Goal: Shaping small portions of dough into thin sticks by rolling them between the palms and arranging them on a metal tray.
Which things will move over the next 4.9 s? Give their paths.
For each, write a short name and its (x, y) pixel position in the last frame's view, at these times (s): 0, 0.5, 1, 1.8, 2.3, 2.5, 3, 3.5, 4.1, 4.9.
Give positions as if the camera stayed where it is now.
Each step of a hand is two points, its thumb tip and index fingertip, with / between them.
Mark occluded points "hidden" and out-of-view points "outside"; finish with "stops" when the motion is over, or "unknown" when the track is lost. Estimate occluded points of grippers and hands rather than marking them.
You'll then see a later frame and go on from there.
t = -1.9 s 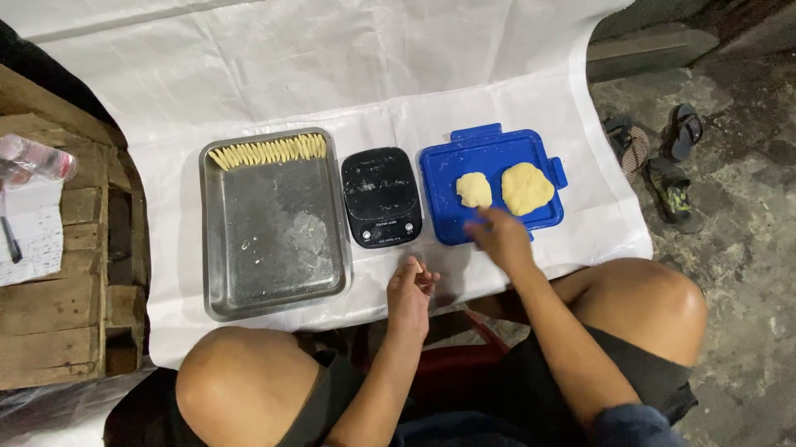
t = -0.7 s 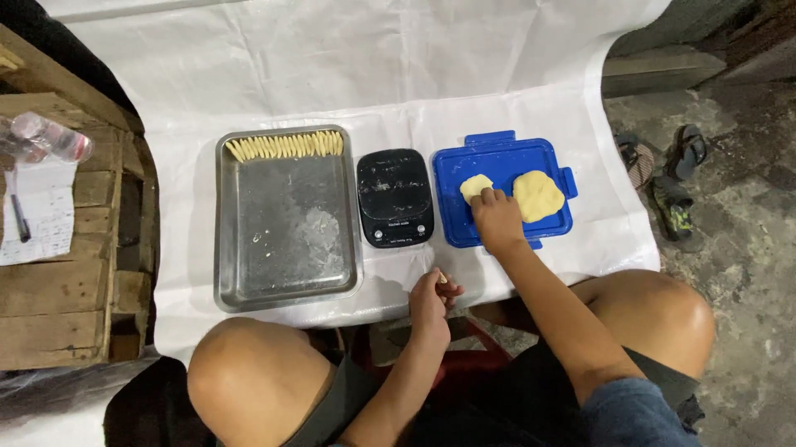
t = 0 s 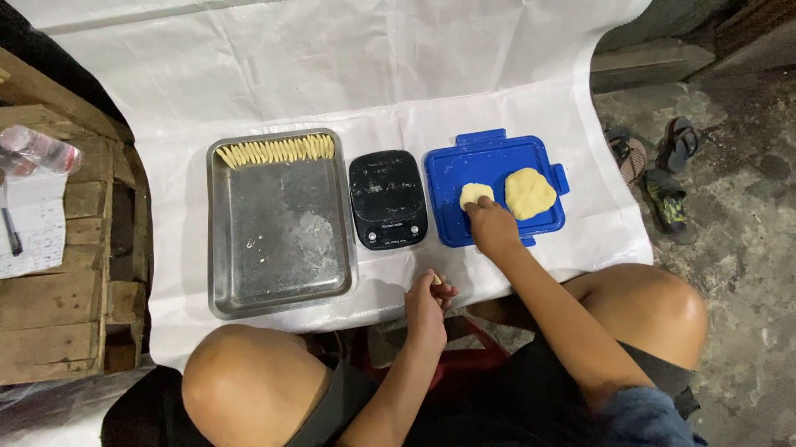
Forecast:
tiny dough piece: (437, 279) (439, 277) (437, 275) (454, 268) (447, 262) (445, 264) (441, 268) (437, 273) hidden hidden
left hand: (430, 272)/(444, 279) (432, 269)/(444, 274) (429, 268)/(439, 270) (447, 278)/(449, 258) (448, 267)/(444, 260) (450, 266)/(444, 259) (451, 271)/(453, 271) (429, 262)/(434, 256) (434, 262)/(431, 253) (437, 258)/(441, 259)
right hand: (476, 221)/(469, 211) (478, 227)/(484, 220) (487, 228)/(484, 220) (467, 260)/(467, 245) (457, 267)/(447, 247) (460, 274)/(451, 256) (458, 282)/(453, 273) (464, 257)/(464, 255) (484, 208)/(484, 201) (446, 272)/(447, 270)

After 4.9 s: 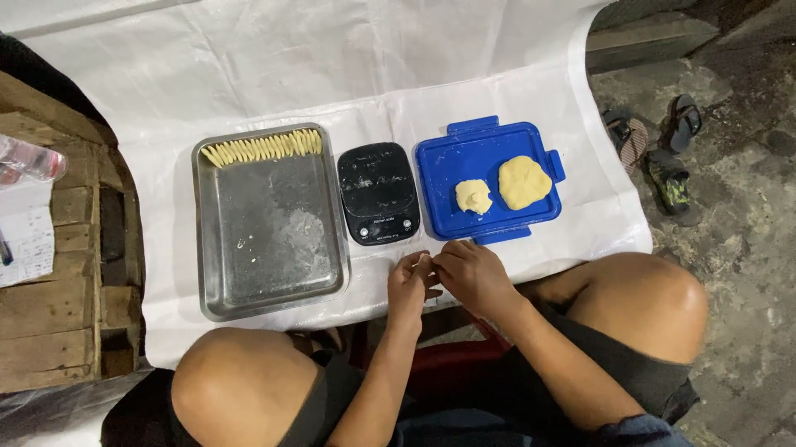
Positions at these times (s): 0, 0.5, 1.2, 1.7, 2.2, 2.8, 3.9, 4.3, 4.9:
tiny dough piece: hidden (411, 256) hidden hidden hidden hidden (423, 284) (418, 276) (411, 263)
left hand: (427, 254)/(431, 254) (413, 253)/(424, 255) (426, 266)/(432, 259) (401, 262)/(440, 251) (388, 277)/(426, 251) (396, 294)/(436, 259) (392, 260)/(432, 247) (429, 268)/(442, 259) (410, 259)/(420, 262)
right hand: (436, 268)/(437, 266) (453, 223)/(455, 225) (418, 275)/(421, 255) (426, 292)/(440, 268) (419, 342)/(402, 281) (427, 349)/(406, 278) (430, 295)/(436, 261) (439, 282)/(436, 275) (470, 229)/(472, 227)

